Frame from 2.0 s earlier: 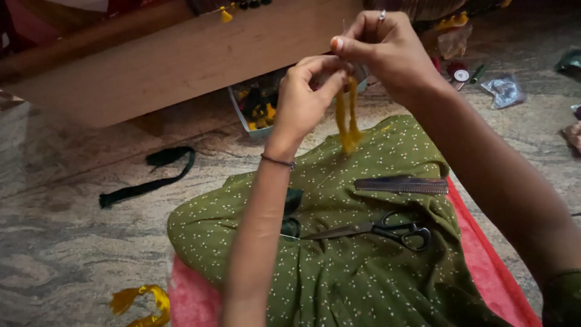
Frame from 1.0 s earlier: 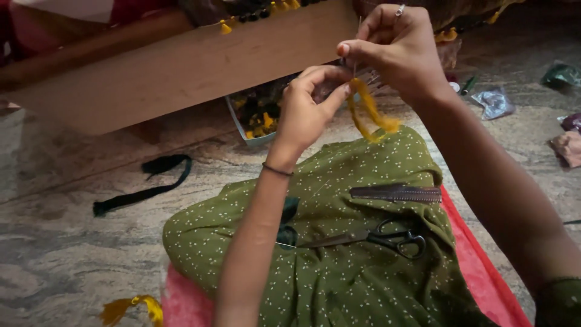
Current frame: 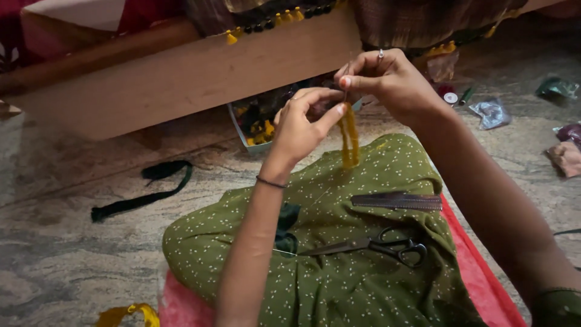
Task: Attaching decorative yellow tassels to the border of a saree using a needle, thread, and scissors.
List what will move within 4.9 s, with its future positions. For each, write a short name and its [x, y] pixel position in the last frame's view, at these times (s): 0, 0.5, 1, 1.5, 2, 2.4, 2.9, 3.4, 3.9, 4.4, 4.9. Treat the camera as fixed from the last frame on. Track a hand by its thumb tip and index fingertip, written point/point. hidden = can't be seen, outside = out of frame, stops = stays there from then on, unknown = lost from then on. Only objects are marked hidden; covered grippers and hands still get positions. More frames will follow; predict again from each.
yellow silk thread bundle: [350, 134] [332, 135] [263, 126] [258, 121] [253, 129] [285, 130] [397, 113] [414, 166] [402, 164] [392, 156] [385, 160]
brown comb: [397, 202] [397, 202] [397, 202] [397, 202] [397, 202] [397, 202] [396, 201] [493, 133] [460, 122] [436, 113] [451, 99]
long steel needle: [348, 77] hidden hidden hidden [227, 63] [278, 72] [420, 37] hidden hidden hidden hidden
left hand: [343, 109]/[338, 96] [332, 101]/[330, 92] [226, 63]/[227, 60] [228, 77]/[231, 74] [235, 83]/[240, 82] [279, 93]/[283, 92] [418, 57]/[424, 58] [384, 178]/[388, 180] [365, 183]/[370, 185] [353, 179]/[359, 183] [339, 179]/[344, 184]
right hand: [344, 82]/[345, 82] [335, 84]/[329, 80] [338, 195]/[328, 189] [331, 173]/[326, 167] [326, 187]/[327, 185] [357, 193]/[355, 188] [414, 208]/[412, 189] [458, 175]/[457, 170] [407, 172]/[408, 169] [430, 153]/[432, 149] [448, 132]/[448, 136]

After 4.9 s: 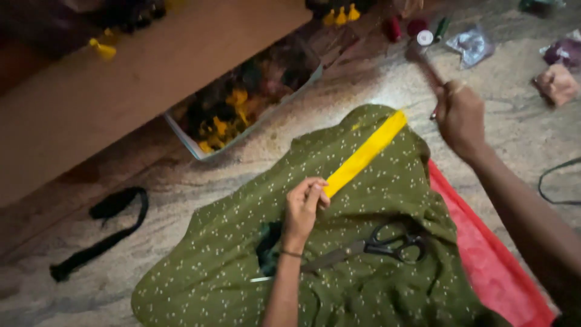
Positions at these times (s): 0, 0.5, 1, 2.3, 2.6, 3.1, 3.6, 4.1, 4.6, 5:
yellow silk thread bundle: [366, 153] [362, 155] [358, 157] [383, 142] [378, 146] [381, 144] [375, 144] [374, 153] [368, 154] [385, 136]
brown comb: [427, 71] [429, 85] [432, 98] [412, 136] hidden hidden hidden [437, 113] [456, 106] [471, 99]
long steel needle: hidden [310, 176] hidden hidden hidden hidden hidden [334, 176] [325, 177] [353, 142]
left hand: [319, 186]/[327, 189] [321, 191]/[327, 191] [316, 191]/[322, 192] [362, 168]/[367, 167] [350, 173]/[356, 174] [341, 177]/[346, 175] [337, 177]/[340, 174] [334, 184]/[334, 180] [327, 185]/[323, 180] [354, 164]/[358, 159]
right hand: [429, 103]/[430, 107] [404, 152]/[406, 146] [440, 113]/[445, 111] [424, 154]/[424, 148] [424, 159]/[427, 144] [425, 160]/[420, 153] [433, 150]/[434, 143] [441, 132]/[445, 134] [408, 184]/[398, 174] [474, 121]/[465, 129]

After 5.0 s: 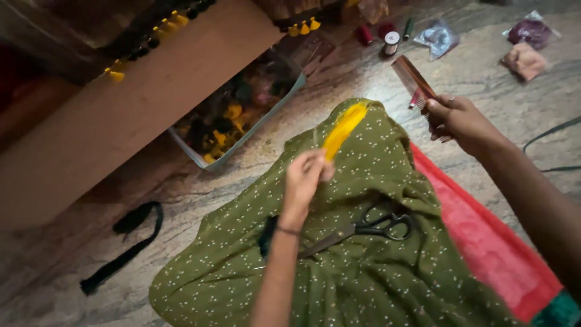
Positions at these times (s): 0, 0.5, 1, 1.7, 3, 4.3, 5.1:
yellow silk thread bundle: [344, 129] [395, 46] [370, 134] [349, 155] [155, 158] [109, 152] [120, 153]
brown comb: [416, 84] [450, 98] [362, 147] [389, 135] [248, 184] stops
long steel needle: [316, 138] outside hidden hidden hidden hidden hidden
left hand: [320, 158]/[324, 153] outside [338, 155]/[343, 155] [304, 184]/[309, 179] [81, 109]/[89, 108] [36, 124]/[56, 111] [69, 122]/[74, 120]
right hand: [430, 102]/[425, 112] [453, 101]/[444, 101] [394, 164]/[382, 144] [399, 153]/[391, 137] [127, 118]/[124, 115] [96, 125]/[91, 121] [96, 123]/[95, 122]

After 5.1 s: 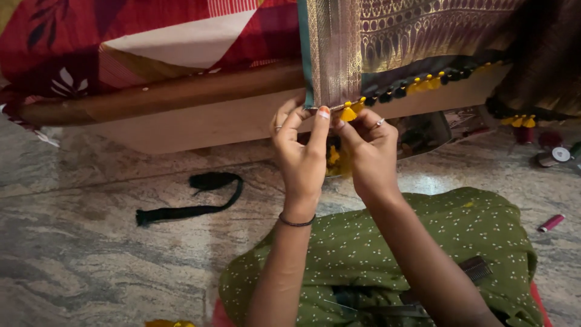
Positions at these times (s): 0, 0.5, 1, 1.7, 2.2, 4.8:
yellow silk thread bundle: [340, 160] [333, 159] [333, 158] [331, 155] [347, 116] [401, 144]
left hand: [323, 112]/[321, 109] [320, 111]/[330, 110] [322, 111]/[330, 113] [326, 110]/[331, 116] [335, 103]/[314, 91] [340, 102]/[327, 94]
right hand: [336, 121]/[335, 118] [332, 122]/[329, 119] [332, 123]/[329, 121] [350, 120]/[362, 109] [352, 95]/[355, 87] unknown

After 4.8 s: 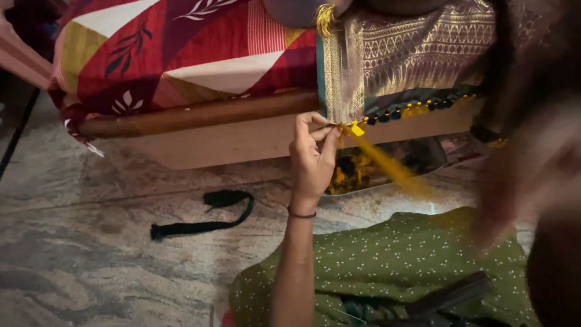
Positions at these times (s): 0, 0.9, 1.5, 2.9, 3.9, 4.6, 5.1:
yellow silk thread bundle: [386, 163] [333, 162] [340, 163] [337, 168] [339, 162] [331, 165] [337, 156]
brown comb: [451, 295] [451, 295] [451, 295] [445, 168] [394, 164] [399, 263] [402, 312]
left hand: [335, 129]/[324, 122] [331, 140]/[337, 144] [337, 144]/[335, 132] [333, 129]/[341, 131] [339, 127]/[345, 130] [332, 136]/[341, 137] [312, 130]/[314, 135]

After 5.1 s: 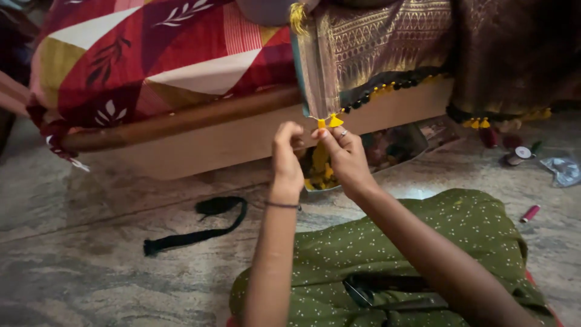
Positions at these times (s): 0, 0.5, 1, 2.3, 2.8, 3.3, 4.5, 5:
yellow silk thread bundle: [320, 150] [329, 163] [318, 167] [318, 159] stops
left hand: [296, 129]/[299, 133] [329, 125]/[336, 127] [313, 138]/[309, 134] [320, 140]/[318, 141] [317, 139]/[314, 139] [318, 139]/[316, 139] [318, 137]/[321, 137] [316, 133]/[318, 134]
right hand: [323, 133]/[315, 139] [331, 136]/[320, 139] [316, 129]/[311, 132] [345, 48]/[345, 46] unknown

